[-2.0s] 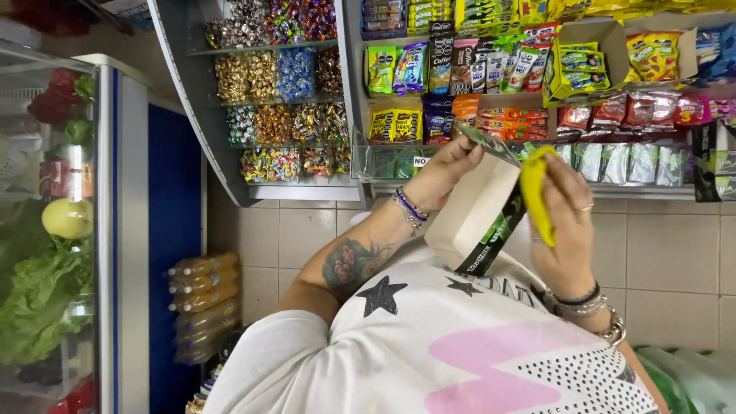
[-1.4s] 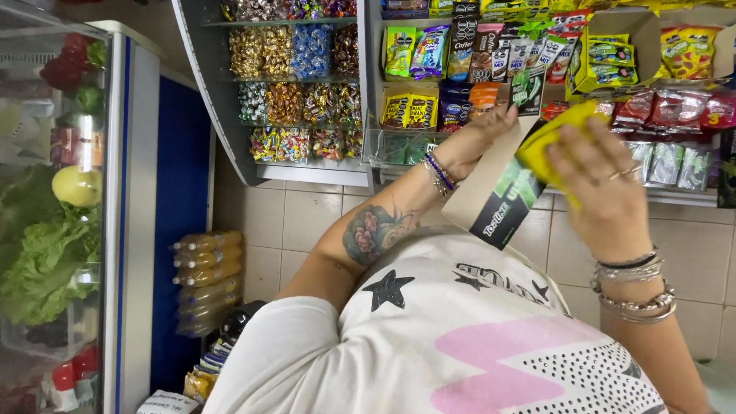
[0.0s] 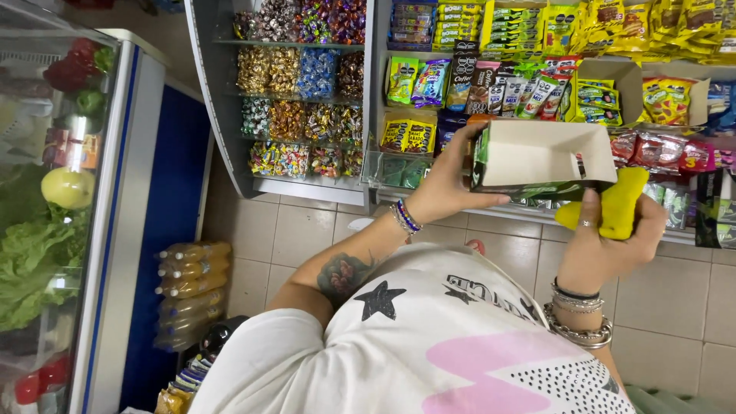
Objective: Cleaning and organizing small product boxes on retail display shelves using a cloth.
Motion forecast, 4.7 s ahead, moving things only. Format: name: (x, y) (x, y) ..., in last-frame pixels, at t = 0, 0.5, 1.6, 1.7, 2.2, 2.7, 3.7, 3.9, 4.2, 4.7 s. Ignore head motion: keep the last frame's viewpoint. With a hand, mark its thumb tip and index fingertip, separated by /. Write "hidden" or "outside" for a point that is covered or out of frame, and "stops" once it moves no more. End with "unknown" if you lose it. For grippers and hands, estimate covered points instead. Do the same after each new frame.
yellow cloth: (615, 205) (524, 193) (512, 198) (519, 204) (638, 207) (628, 273) (575, 255) (558, 259) (591, 257) (548, 222)
black and green cardboard gum display box: (541, 159) (526, 153) (519, 144) (530, 152) (491, 190) (458, 171) (506, 196) (484, 194) (462, 178) (469, 178)
left hand: (505, 203)/(486, 127) (519, 215)/(464, 138) (495, 210)/(504, 152) (491, 213)/(515, 164) (469, 229)/(469, 172) (438, 182)/(426, 137) (491, 177)/(487, 158) (473, 171)/(460, 146) (454, 161)/(447, 112) (445, 152)/(433, 124)
right hand: (592, 191)/(629, 197) (521, 201)/(514, 183) (517, 219)/(517, 196) (495, 210)/(520, 194) (633, 200)/(665, 197) (638, 240)/(628, 250) (557, 224)/(557, 207) (541, 231)/(545, 215) (572, 229)/(577, 222) (530, 198)/(558, 189)

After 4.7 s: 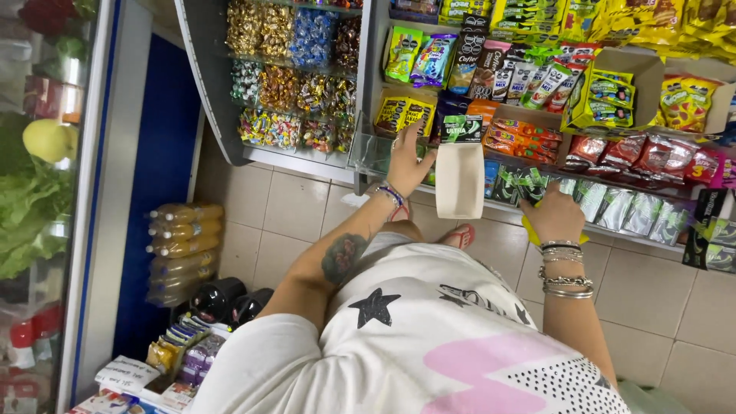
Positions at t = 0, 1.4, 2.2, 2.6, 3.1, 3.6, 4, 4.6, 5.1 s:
yellow cloth: (534, 231) (507, 221) (546, 231) (606, 277) (599, 271) (596, 225) (586, 213) (486, 214) (521, 221)
black and green gum pack: hidden (458, 182) (469, 149) stops
black and green gum pack: (506, 184) (506, 184) (508, 185) (501, 194) (462, 186) (465, 172) stops
black and green gum pack: (531, 185) (531, 185) (531, 185) (531, 185) (531, 185) (531, 187) (518, 190) (457, 196) (472, 186)
left hand: (434, 150)/(425, 118) (447, 199)/(453, 168) (501, 183)/(509, 174) (494, 184)/(521, 166) (473, 200)/(458, 168) (448, 190)/(462, 161) (455, 174)/(459, 156) (453, 198)/(458, 183) (436, 209)/(441, 206)
right hand: (519, 204)/(550, 197) (481, 225)/(477, 182) (522, 221)/(508, 205) (592, 255)/(595, 234) (587, 250)/(589, 227) (552, 215)/(543, 176) (523, 216)/(525, 173) (472, 223)/(475, 199) (475, 207)/(473, 203)

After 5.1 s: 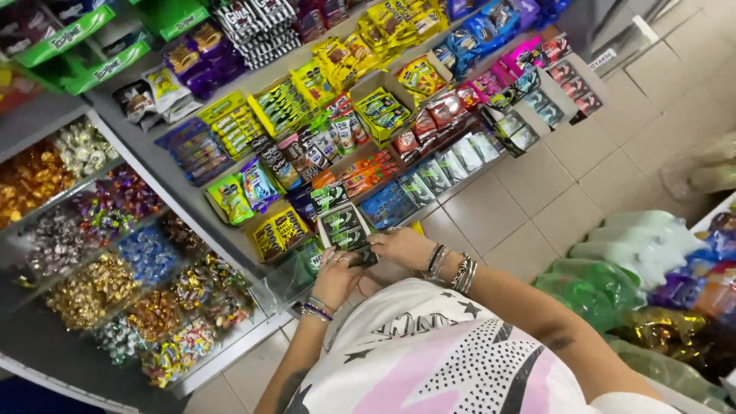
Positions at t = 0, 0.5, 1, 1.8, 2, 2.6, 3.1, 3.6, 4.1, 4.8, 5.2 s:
yellow cloth: (416, 230) (474, 220) (469, 196) (405, 204) (411, 198) (485, 173) (414, 202) (417, 200) (417, 213) (445, 187) (407, 202)
black and green gum pack: (416, 189) (416, 189) (415, 193) (343, 220) (343, 218) (340, 210) stops
black and green gum pack: (434, 176) (434, 176) (434, 176) (434, 176) (434, 176) (433, 174) (399, 202) (352, 230) (354, 224) (353, 226) hidden
black and green gum pack: (452, 164) (452, 164) (452, 164) (452, 164) (452, 164) (452, 164) (452, 164) (452, 164) (452, 164) (395, 215) (365, 244)
left hand: (362, 276)/(363, 270) (379, 261)/(372, 257) (340, 252)/(339, 248) (353, 236)/(339, 214) (353, 232)/(339, 216) (362, 241)/(349, 228) (364, 246)/(346, 233) (357, 252)/(346, 238) (357, 238)/(350, 221) (345, 260)/(343, 240) (361, 260)/(354, 251)
right hand: (382, 251)/(377, 250) (427, 234)/(420, 221) (443, 207)/(418, 200) (384, 237)/(375, 237) (387, 234)/(382, 231) (446, 197)/(445, 179) (418, 208)/(416, 199) (397, 237)/(389, 234) (413, 219)/(403, 209) (415, 213)/(404, 216) (385, 235)/(374, 237)

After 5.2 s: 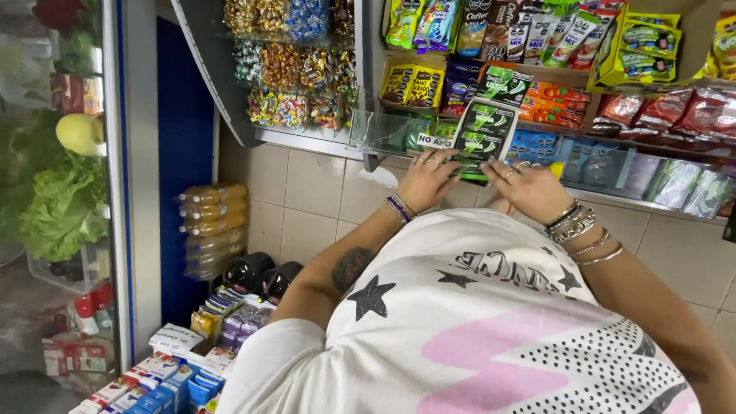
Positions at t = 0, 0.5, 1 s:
yellow cloth: (557, 170) (608, 193) (683, 249)
right hand: (501, 178)/(490, 171) (549, 181)/(546, 171) (631, 202)/(653, 188)

